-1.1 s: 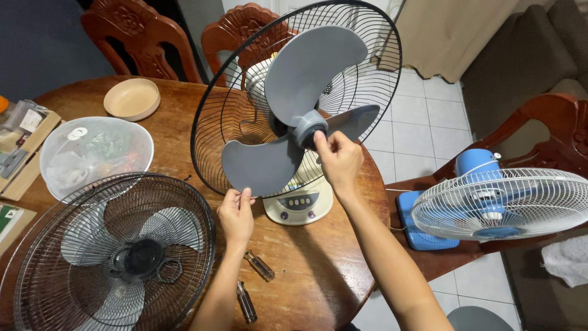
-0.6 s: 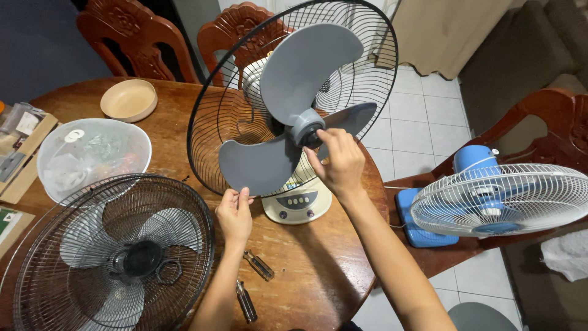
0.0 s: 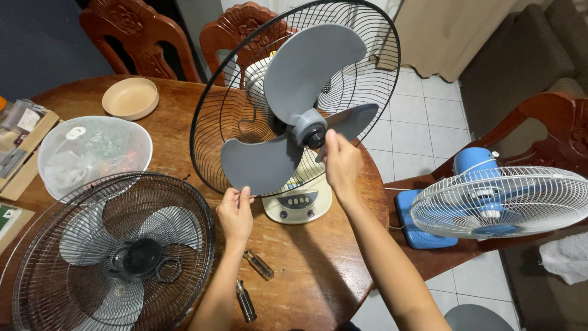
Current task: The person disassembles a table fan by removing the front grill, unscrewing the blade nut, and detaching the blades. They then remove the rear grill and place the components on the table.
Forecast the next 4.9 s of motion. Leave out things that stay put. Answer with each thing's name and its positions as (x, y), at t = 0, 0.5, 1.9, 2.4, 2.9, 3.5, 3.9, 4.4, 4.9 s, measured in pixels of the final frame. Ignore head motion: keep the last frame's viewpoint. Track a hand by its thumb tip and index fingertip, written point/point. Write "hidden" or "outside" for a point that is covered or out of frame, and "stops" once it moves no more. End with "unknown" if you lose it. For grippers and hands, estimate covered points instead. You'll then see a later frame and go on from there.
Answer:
black blade nut: (315, 138) (315, 138) (315, 139) (318, 138) (316, 139) (318, 138) (333, 147) (261, 215) (170, 270)
left hand: (247, 187)/(249, 193) (247, 188)/(248, 193) (246, 187)/(248, 192) (247, 187)/(249, 192) (247, 186)/(249, 191) (248, 186)/(248, 191) (246, 190)/(241, 182) (256, 235)/(253, 228) (186, 278)/(183, 277)
right hand: (327, 131)/(323, 148) (307, 144)/(327, 134) (318, 142)/(328, 137) (311, 143)/(327, 143) (331, 130)/(318, 154) (313, 144)/(326, 142) (349, 146)/(327, 153) (271, 220)/(263, 208) (295, 196)/(290, 190)

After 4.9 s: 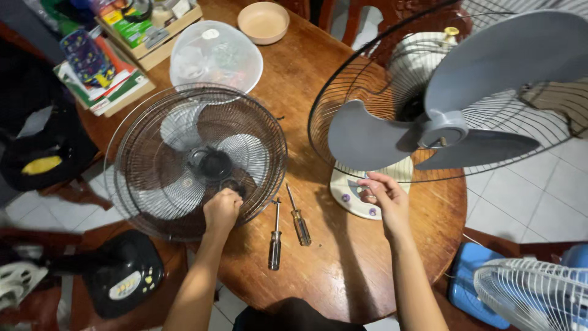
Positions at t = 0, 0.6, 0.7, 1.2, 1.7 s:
gray three-blade fan propeller: (441, 130) (441, 130) (441, 130) (447, 132) (447, 148)
left hand: (241, 202)/(240, 199) (442, 24)/outside (475, 10)/outside (447, 13)/(462, 7) (443, 11)/(463, 2)
right hand: (374, 184)/(370, 176) (418, 137)/(483, 113) (418, 139)/(480, 115) (417, 145)/(472, 124) (416, 157)/(473, 138)

